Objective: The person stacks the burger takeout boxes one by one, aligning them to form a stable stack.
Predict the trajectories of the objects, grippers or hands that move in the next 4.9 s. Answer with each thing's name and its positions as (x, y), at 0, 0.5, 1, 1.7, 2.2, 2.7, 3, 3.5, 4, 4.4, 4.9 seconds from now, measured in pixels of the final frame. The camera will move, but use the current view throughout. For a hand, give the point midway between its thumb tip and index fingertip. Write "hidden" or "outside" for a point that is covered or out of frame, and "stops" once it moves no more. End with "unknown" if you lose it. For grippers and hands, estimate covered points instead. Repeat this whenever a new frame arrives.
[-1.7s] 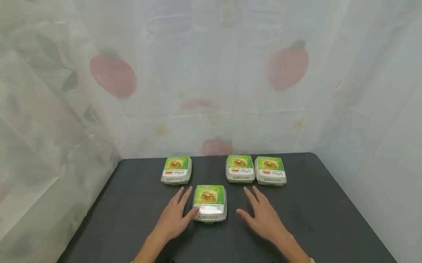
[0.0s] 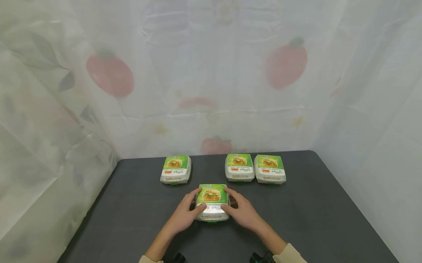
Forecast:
green and white burger box: (212, 202) (225, 203) (233, 207) stops
green and white burger box: (175, 169) (175, 169) (175, 169) (175, 169) (175, 169) (175, 169) (175, 169) (177, 169) (178, 168) (181, 166) (188, 165)
left hand: (199, 197) (212, 197) (220, 201) (207, 192) (187, 173) (171, 166) (167, 167) (166, 167) (167, 166) (170, 164) (176, 163)
right hand: (218, 197) (230, 197) (239, 201) (238, 202) stops

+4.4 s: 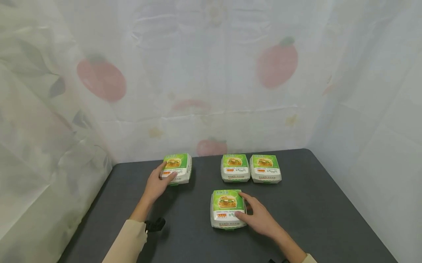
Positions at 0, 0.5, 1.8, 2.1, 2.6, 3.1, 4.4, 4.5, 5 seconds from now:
green and white burger box: (176, 169) (183, 167) (208, 185) (211, 186) (214, 189) (217, 190) (228, 195) stops
left hand: (165, 167) (171, 166) (198, 183) (200, 185) (202, 186) (206, 189) (216, 199) (216, 199) (212, 197)
right hand: (232, 203) (231, 203) (231, 203) (231, 203) (232, 197) (224, 195) (236, 194) stops

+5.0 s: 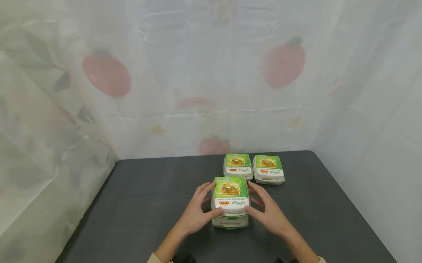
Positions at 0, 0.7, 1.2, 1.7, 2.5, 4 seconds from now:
green and white burger box: (268, 169) (268, 169) (268, 169) (268, 169) (268, 169) (266, 158)
right hand: (241, 194) (257, 176) (269, 164) (272, 165) (272, 168) (273, 157)

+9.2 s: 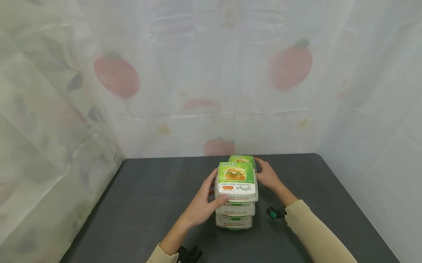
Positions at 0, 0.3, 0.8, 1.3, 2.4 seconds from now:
green and white burger box: (243, 161) (243, 162) (246, 163) (254, 158) (268, 144)
right hand: (248, 165) (246, 167) (249, 167) (258, 157) (275, 143)

